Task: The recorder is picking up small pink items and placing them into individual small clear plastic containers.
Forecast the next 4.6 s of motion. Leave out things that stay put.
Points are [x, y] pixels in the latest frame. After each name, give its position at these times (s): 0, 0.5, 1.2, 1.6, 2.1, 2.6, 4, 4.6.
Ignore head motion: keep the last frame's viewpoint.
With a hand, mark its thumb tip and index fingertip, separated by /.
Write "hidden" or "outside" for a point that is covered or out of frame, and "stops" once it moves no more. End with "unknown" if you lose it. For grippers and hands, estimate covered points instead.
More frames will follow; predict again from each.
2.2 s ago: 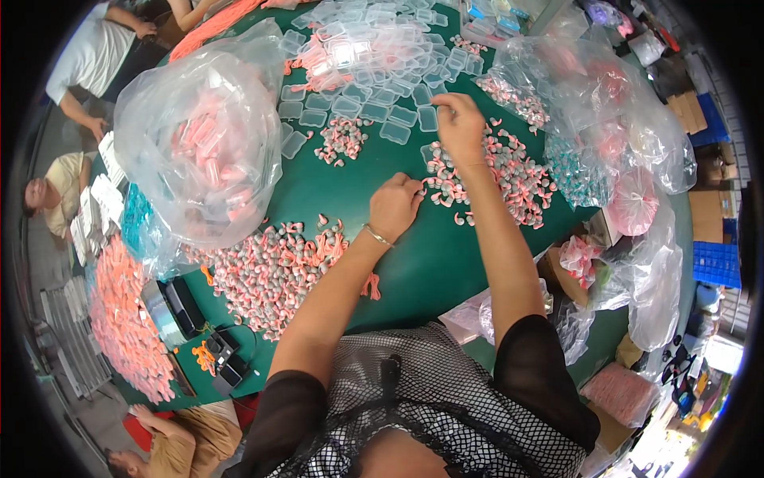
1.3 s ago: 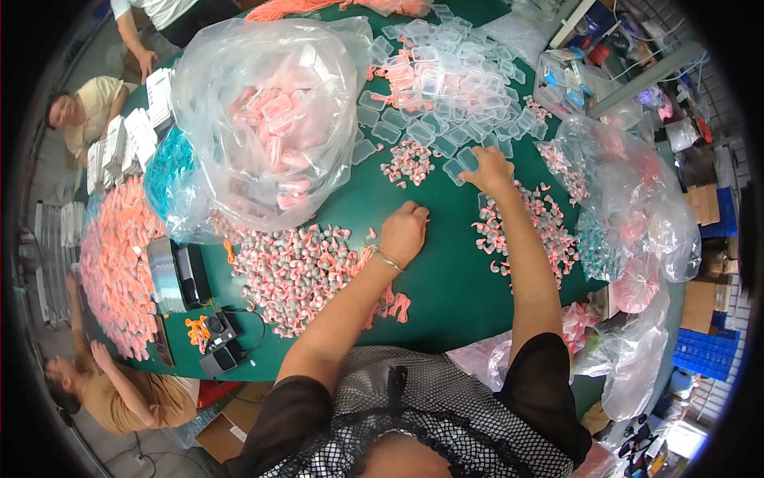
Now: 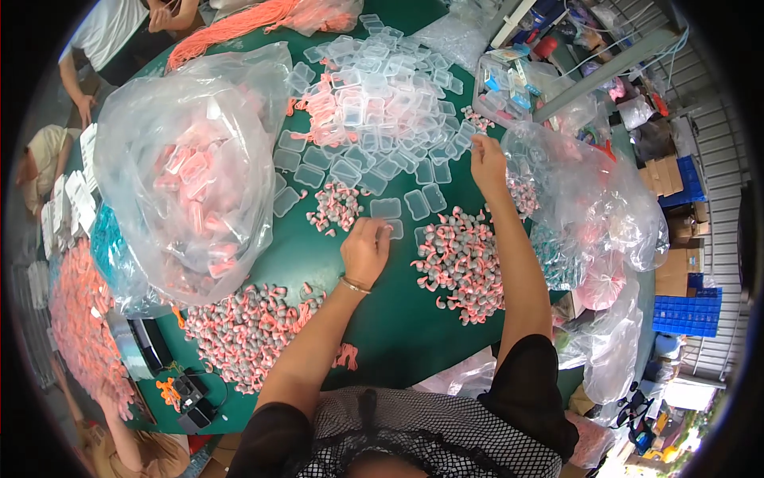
pink coiled cord: hidden hidden hidden hidden hidden hidden [323, 134] [349, 159]
right hand: [474, 150]/[472, 140] [485, 143]/[483, 131] [496, 137]/[499, 136] [499, 154]/[500, 146] [494, 149]/[496, 144] [401, 226]/[397, 220] [330, 135]/[323, 122] [358, 159]/[358, 154]

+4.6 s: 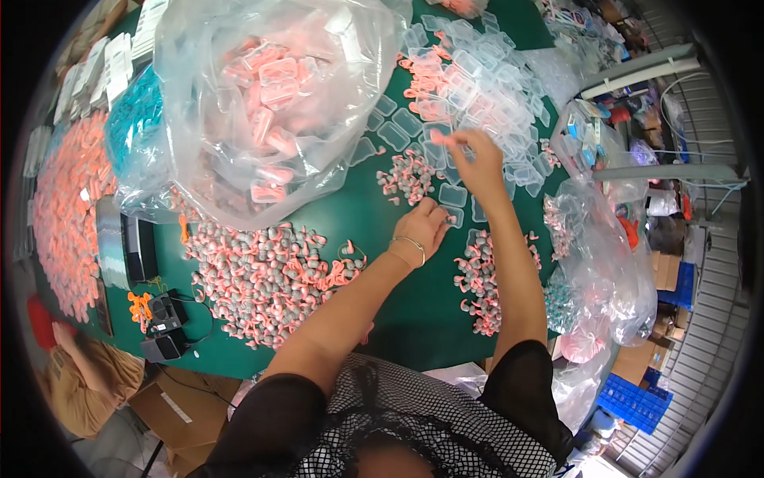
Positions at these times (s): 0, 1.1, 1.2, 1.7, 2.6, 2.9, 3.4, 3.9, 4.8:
clear plastic hinged container: [452, 204] [454, 209] [453, 212] [448, 215] [283, 82] hidden hidden hidden hidden
clear plastic hinged container: hidden hidden hidden hidden hidden [455, 168] [452, 202] [448, 208] [448, 208]
pink coiled cord: [441, 139] [452, 217] [451, 217] hidden hidden hidden hidden hidden hidden
left hand: [444, 226]/[444, 216] [446, 224]/[443, 197] [445, 223]/[444, 199] [445, 220]/[443, 205] [309, 81]/[298, 71] [269, 73]/[267, 54] [404, 206]/[404, 197] [408, 202]/[406, 199] [405, 212]/[410, 206]
right hand: [449, 143]/[452, 138] [463, 206]/[466, 190] [465, 217]/[468, 200] [456, 224]/[454, 207] [467, 163]/[470, 151] [449, 170]/[451, 158] [472, 206]/[470, 200] [481, 201]/[476, 196] [554, 169]/[554, 168]

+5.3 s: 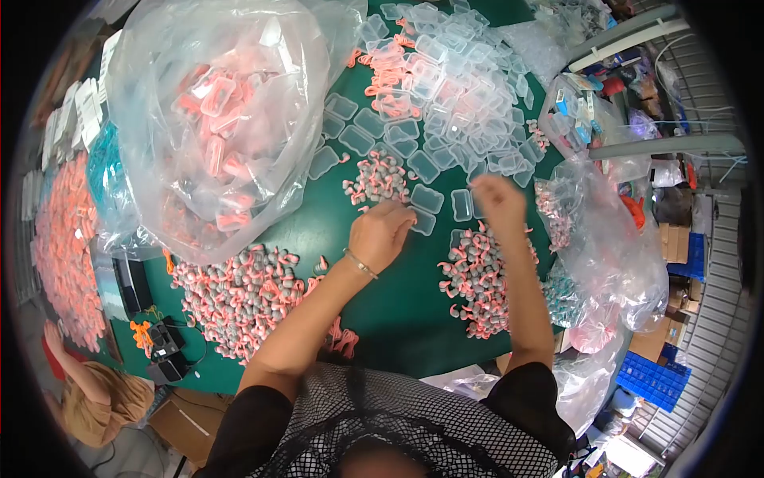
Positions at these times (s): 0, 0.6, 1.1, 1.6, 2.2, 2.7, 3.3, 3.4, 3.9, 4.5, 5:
clear plastic hinged container: [424, 209] [426, 213] [429, 212] [429, 212] [429, 214] [426, 213] [425, 212] [423, 213] [425, 223] [421, 229] [195, 133]
pink coiled cord: hidden hidden [385, 105] [392, 101] [393, 105] [424, 222] [420, 222] [420, 222] [422, 225] hidden hidden
left hand: [407, 220]/[410, 217] [414, 229]/[416, 211] [419, 235]/[419, 214] [420, 233]/[420, 212] [420, 235]/[419, 213] [417, 236]/[416, 212] [416, 236]/[414, 213] [415, 236]/[414, 214] [417, 233]/[419, 207] [409, 238]/[407, 224] [213, 130]/[198, 118]
right hand: [477, 187]/[476, 183] [440, 199]/[440, 195] [398, 111]/[389, 97] [403, 101]/[399, 94] [402, 110]/[402, 105] [436, 225]/[438, 221] [435, 224]/[432, 218] [434, 223]/[430, 216] [434, 225]/[435, 213] [426, 232]/[423, 216] [415, 144]/[414, 124]

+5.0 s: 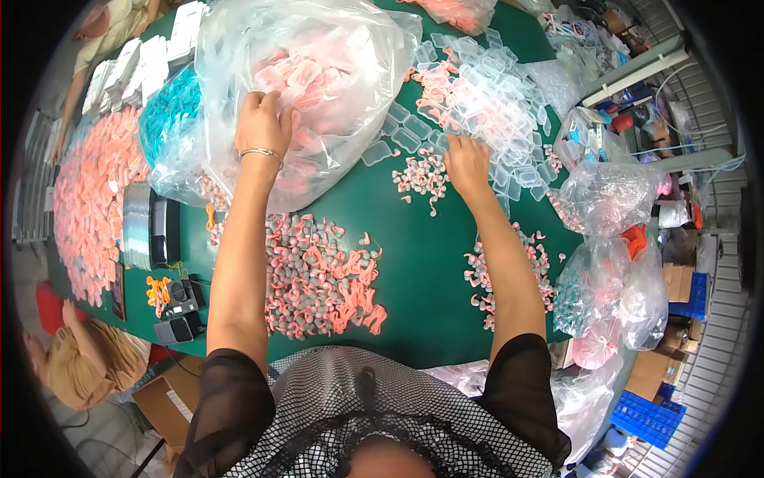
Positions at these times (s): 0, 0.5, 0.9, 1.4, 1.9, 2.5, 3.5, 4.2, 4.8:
clear plastic hinged container: hidden [473, 139] [474, 205] [456, 208] stops
left hand: [289, 104]/[278, 91] [425, 218]/[426, 209] [430, 216]/[431, 209] [427, 222]/[431, 215] [430, 226]/[432, 221] [441, 219]/[441, 213] [421, 206]/[424, 204] [445, 222]/[451, 209] [447, 233]/[451, 213]
right hand: [450, 153]/[451, 136] [473, 160]/[470, 139] [476, 219]/[488, 204] [517, 196]/[516, 193] [544, 158]/[539, 152] [545, 149]/[546, 145] [475, 229]/[477, 227] [461, 227]/[461, 225] [441, 126]/[440, 120]

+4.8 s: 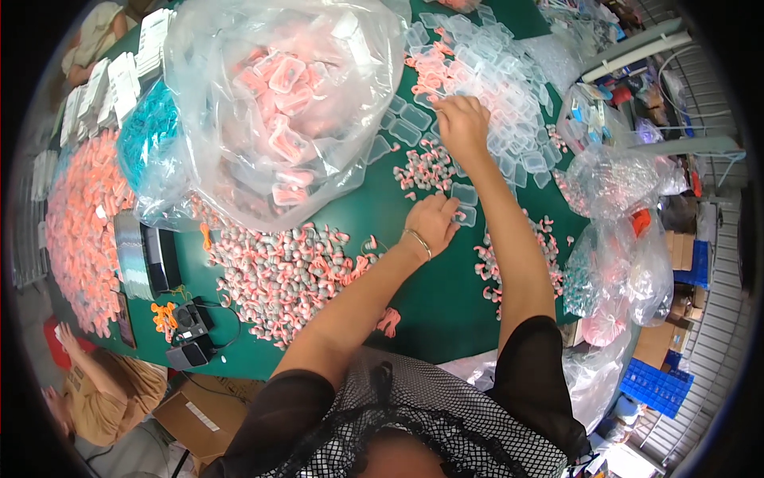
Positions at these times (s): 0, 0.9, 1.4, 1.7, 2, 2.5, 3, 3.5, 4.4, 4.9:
clear plastic hinged container: [464, 204] [461, 206] [459, 205] [459, 208] [460, 213] [457, 227] [252, 71] hidden hidden hidden
clear plastic hinged container: hidden hidden hidden hidden hidden hidden hidden [433, 126] [462, 212] [462, 212]
pink coiled cord: [433, 99] [474, 154] [454, 214] [458, 215] [458, 216] hidden hidden hidden hidden hidden
left hand: [453, 225]/[456, 204] [450, 228]/[452, 204] [449, 227]/[451, 203] [449, 227]/[450, 203] [452, 225]/[456, 194] [450, 222]/[446, 215] [259, 78]/[253, 66] [400, 193]/[406, 181] [409, 199]/[415, 195] [408, 207]/[415, 203]
right hand: [439, 114]/[438, 107] [473, 152]/[472, 146] [466, 217]/[463, 210] [471, 201]/[470, 186] [471, 212]/[473, 198] [448, 229]/[451, 215] [432, 145]/[433, 138] [441, 143]/[442, 142] [548, 168]/[547, 162] [565, 152]/[563, 148]

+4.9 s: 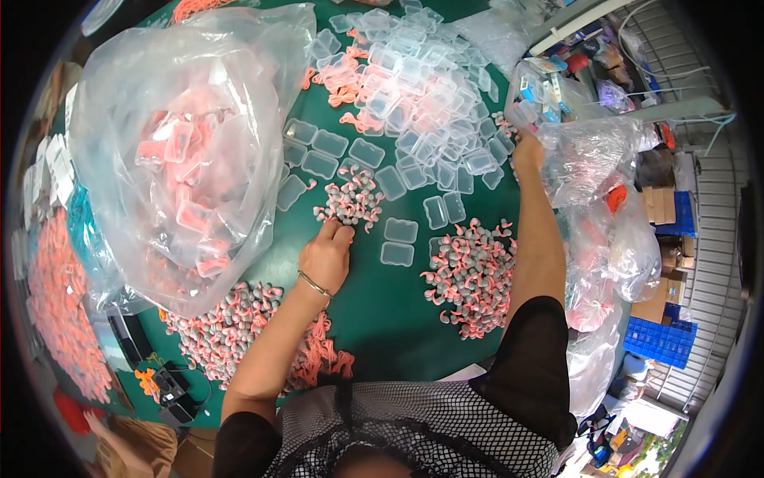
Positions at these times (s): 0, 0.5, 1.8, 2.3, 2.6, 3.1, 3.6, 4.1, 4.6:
clear plastic hinged container: [399, 241] [399, 241] [402, 236] [397, 235] [395, 233] [399, 237] [404, 255] [160, 167] hidden
pink coiled cord: hidden hidden [357, 113] [402, 227] [394, 241] [400, 240] hidden hidden hidden
left hand: [344, 239]/[349, 234] [374, 248]/[377, 242] [397, 260]/[396, 238] [393, 258]/[391, 234] [393, 257]/[391, 231] [393, 257]/[389, 229] [397, 255]/[392, 244] [180, 155]/[168, 149] [289, 223]/[292, 209]
right hand: [522, 137]/[519, 133] [483, 169]/[483, 163] [366, 115]/[369, 115] [406, 229]/[408, 222] [406, 241]/[404, 235] [413, 222]/[411, 208] [407, 261]/[407, 241] [377, 177]/[375, 168] [347, 141]/[348, 138]

